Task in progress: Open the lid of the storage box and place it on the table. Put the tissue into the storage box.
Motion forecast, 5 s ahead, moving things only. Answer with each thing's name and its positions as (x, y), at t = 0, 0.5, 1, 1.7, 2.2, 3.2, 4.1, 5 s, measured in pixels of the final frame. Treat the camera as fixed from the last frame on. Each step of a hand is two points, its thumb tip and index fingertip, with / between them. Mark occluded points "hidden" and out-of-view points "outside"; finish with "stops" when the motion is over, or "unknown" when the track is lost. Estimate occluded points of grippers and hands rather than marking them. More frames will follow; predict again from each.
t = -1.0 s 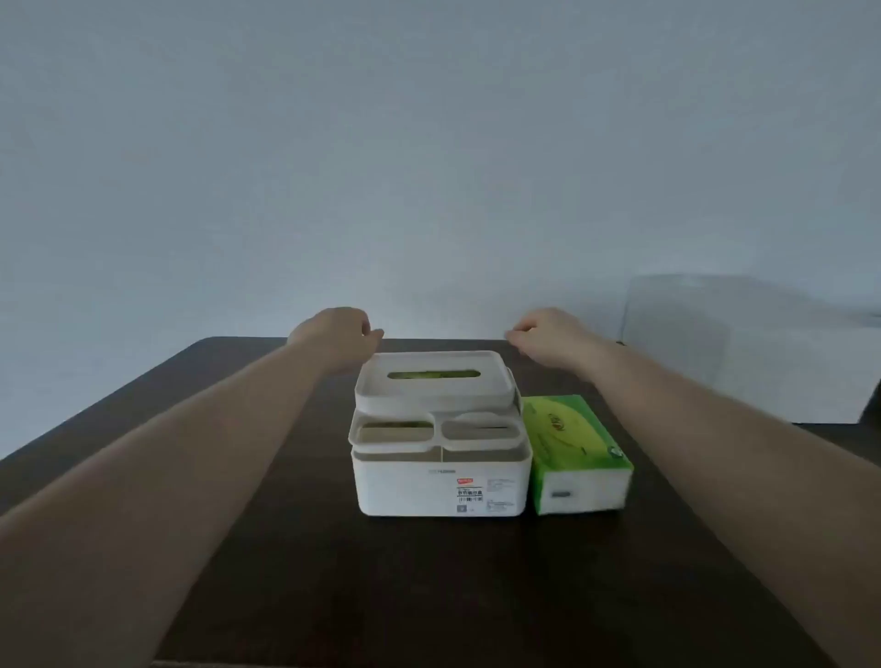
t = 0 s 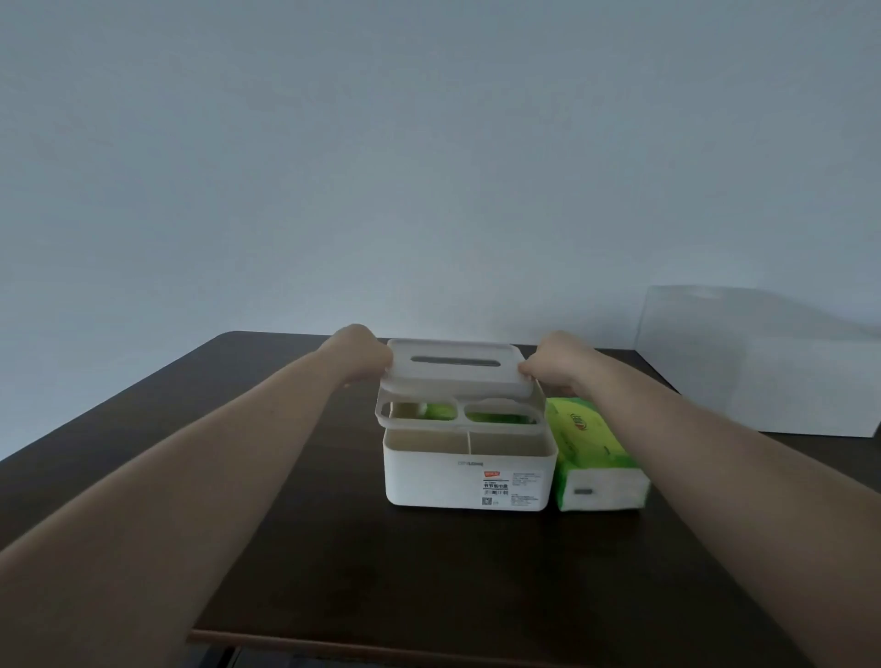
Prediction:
white slotted storage box lid: (458, 383) (382, 366) (297, 407) (288, 434) (312, 435) stops
crumpled green tissue pack: (461, 412) (461, 412) (461, 412) (461, 412) (461, 412) (486, 357) hidden (404, 377)
full green tissue pack: (595, 456) (595, 456) (595, 456) (595, 456) (595, 456) (608, 462) (482, 334) (470, 393)
left hand: (374, 362)/(368, 361) (297, 353)/(294, 356) (208, 402)/(211, 414) (226, 409)/(217, 408) (359, 356)/(347, 376) (449, 329)/(445, 336) (410, 361)/(409, 372) (393, 370)/(391, 356)
right hand: (530, 370)/(539, 375) (463, 345)/(466, 350) (369, 374)/(370, 377) (356, 397)/(355, 403) (490, 325)/(488, 319) (556, 456)/(575, 395) (475, 357)/(449, 277) (453, 407)/(426, 372)

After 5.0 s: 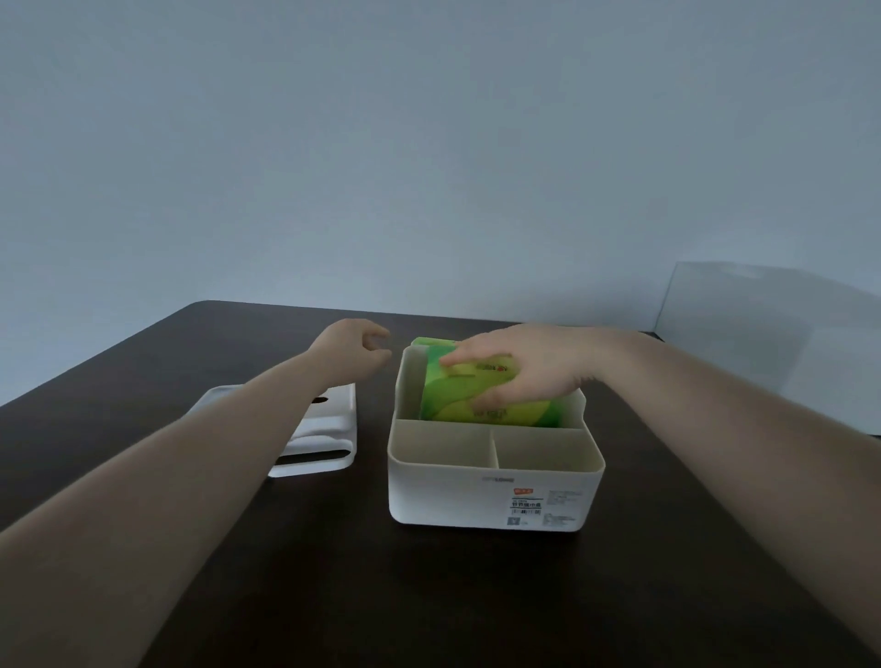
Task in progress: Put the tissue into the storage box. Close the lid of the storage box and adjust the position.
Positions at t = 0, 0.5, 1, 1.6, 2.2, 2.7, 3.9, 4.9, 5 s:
white slotted storage box lid: (292, 427) (292, 427) (280, 427) (315, 339) (489, 368) (485, 395) (488, 395) (489, 402) (490, 403)
left hand: (390, 350)/(387, 333) (220, 373)/(209, 375) (196, 412)/(171, 421) (231, 316)/(230, 338) (396, 330)/(400, 343) (389, 362)/(395, 364) (421, 399)/(435, 385) (406, 420)/(426, 419) (408, 426)/(426, 429)
right hand: (467, 401)/(432, 355) (333, 334)/(342, 337) (326, 405)/(341, 396) (390, 292)/(383, 288) (564, 342)/(572, 346) (570, 359)/(564, 385) (562, 372)/(547, 399) (568, 461)/(539, 422) (581, 467)/(552, 434)

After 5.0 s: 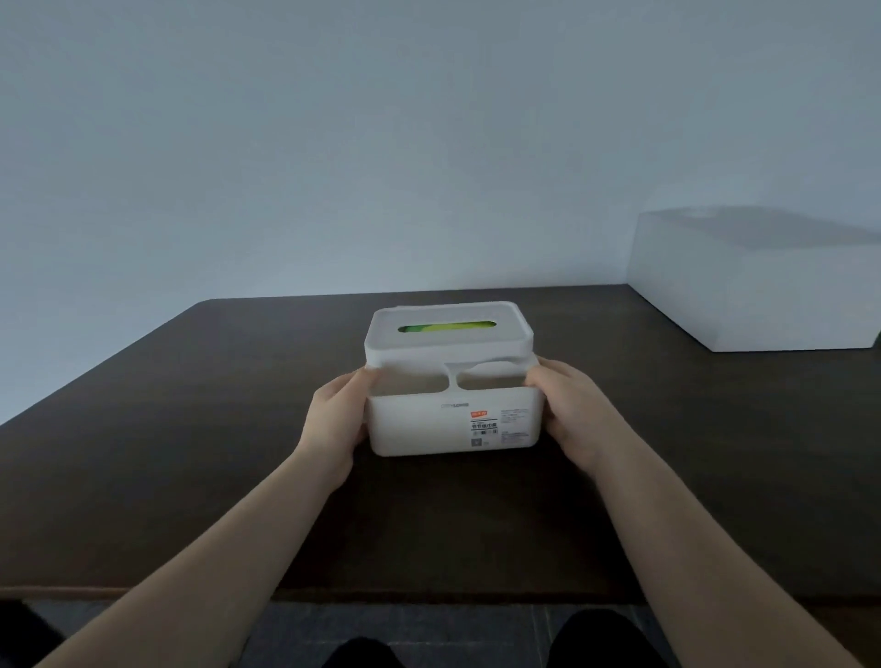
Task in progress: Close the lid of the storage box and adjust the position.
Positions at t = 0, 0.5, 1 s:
white slotted storage box lid: (450, 347) (557, 309) (611, 282)
white storage box with compartments: (453, 408) (557, 366) (608, 328)
full green tissue pack: (447, 326) (563, 285) (617, 264)
left hand: (378, 370)/(394, 373) (487, 337)/(512, 345) (556, 297)/(567, 298)
right hand: (525, 389)/(500, 365) (638, 331)/(631, 314) (686, 305)/(665, 304)

